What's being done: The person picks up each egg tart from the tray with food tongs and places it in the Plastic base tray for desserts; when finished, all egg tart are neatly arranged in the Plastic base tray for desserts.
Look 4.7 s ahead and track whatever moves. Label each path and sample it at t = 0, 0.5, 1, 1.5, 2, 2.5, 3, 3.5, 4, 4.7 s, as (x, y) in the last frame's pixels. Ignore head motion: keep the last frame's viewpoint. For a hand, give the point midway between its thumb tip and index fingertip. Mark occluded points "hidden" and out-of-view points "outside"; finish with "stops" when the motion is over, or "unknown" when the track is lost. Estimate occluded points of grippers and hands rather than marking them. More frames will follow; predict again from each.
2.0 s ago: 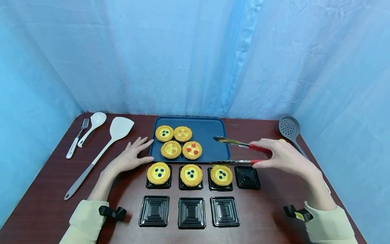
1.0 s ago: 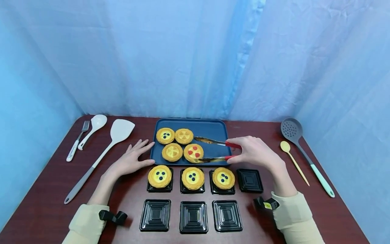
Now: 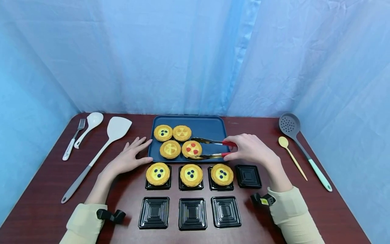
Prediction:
red-handled metal tongs: (220, 149) (220, 150) (219, 150) (219, 150) (219, 150) (219, 150) (219, 150) (219, 150) (220, 148) (250, 148)
egg tart with red strawberry pieces: (192, 149) (192, 149) (192, 149) (192, 149) (192, 150) (192, 150) (191, 150) (192, 150) (193, 151) (219, 148)
right hand: (226, 151) (226, 151) (225, 151) (226, 151) (225, 151) (225, 152) (225, 152) (226, 152) (227, 150) (258, 151)

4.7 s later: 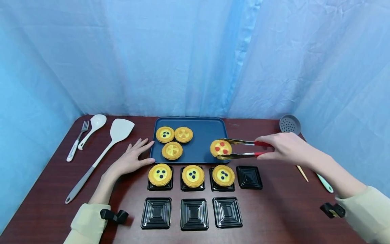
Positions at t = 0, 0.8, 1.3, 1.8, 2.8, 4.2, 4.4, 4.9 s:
red-handled metal tongs: (251, 149) (284, 168) (284, 172) (283, 173) (284, 172) (216, 131) (212, 134) (210, 138)
egg tart with red strawberry pieces: (221, 149) (250, 166) (250, 170) (250, 172) stops
right hand: (258, 152) (292, 170) (291, 174) (290, 175) (293, 173) (222, 134) (218, 137) (216, 141)

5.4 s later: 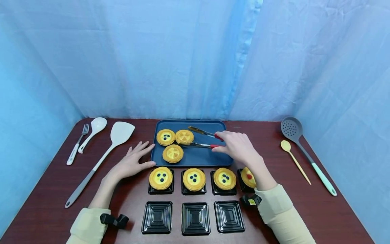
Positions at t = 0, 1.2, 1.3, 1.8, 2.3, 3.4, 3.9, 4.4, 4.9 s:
red-handled metal tongs: (211, 140) (210, 142) (210, 142) (209, 142) (209, 141) (210, 142) (213, 140) (218, 143) (212, 154)
egg tart with yellow fruit wedges: (185, 138) (185, 138) (185, 138) (184, 137) (184, 137) (184, 137) (186, 135) (188, 136) (178, 151)
right hand: (216, 142) (215, 144) (215, 144) (215, 143) (215, 144) (215, 144) (218, 143) (224, 146) (219, 156)

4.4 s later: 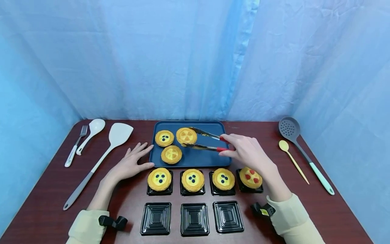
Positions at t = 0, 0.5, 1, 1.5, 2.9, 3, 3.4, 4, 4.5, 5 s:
red-handled metal tongs: (216, 143) (211, 154) (199, 175) (193, 192) (192, 200) (192, 200) (192, 200) (192, 199) (193, 195) (199, 159)
egg tart with yellow fruit wedges: (186, 137) (177, 152) (161, 181) (154, 204) (155, 214) stops
right hand: (222, 146) (218, 156) (206, 175) (198, 191) (199, 200) (199, 200) (199, 200) (199, 199) (200, 194) (206, 159)

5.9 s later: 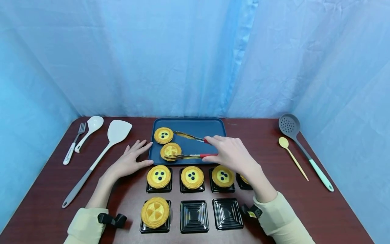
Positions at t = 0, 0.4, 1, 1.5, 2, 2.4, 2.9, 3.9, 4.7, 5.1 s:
red-handled metal tongs: (200, 148) (199, 150) (198, 152) (198, 153) (197, 153) (198, 153) (197, 153) (198, 153) (206, 155) (219, 166)
egg tart with yellow fruit wedges: (171, 152) (171, 152) (171, 152) (171, 152) (171, 152) (171, 152) (171, 152) (171, 152) (177, 155) (185, 168)
right hand: (207, 149) (206, 151) (205, 153) (205, 154) (205, 154) (204, 155) (204, 155) (204, 155) (215, 156) (228, 166)

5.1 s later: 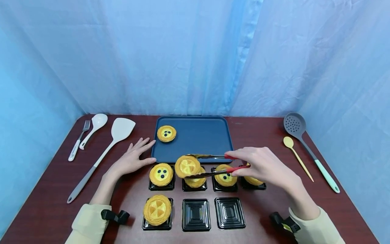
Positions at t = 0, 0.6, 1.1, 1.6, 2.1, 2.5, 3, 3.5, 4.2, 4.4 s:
red-handled metal tongs: (222, 165) (230, 191) (230, 197) (230, 197) (230, 198) (230, 198) (230, 198) (231, 198) (228, 181) (220, 155)
egg tart with yellow fruit wedges: (188, 167) (195, 203) (198, 211) stops
right hand: (231, 165) (238, 190) (240, 195) (239, 196) (239, 196) (239, 196) (240, 196) (240, 196) (235, 178) (229, 157)

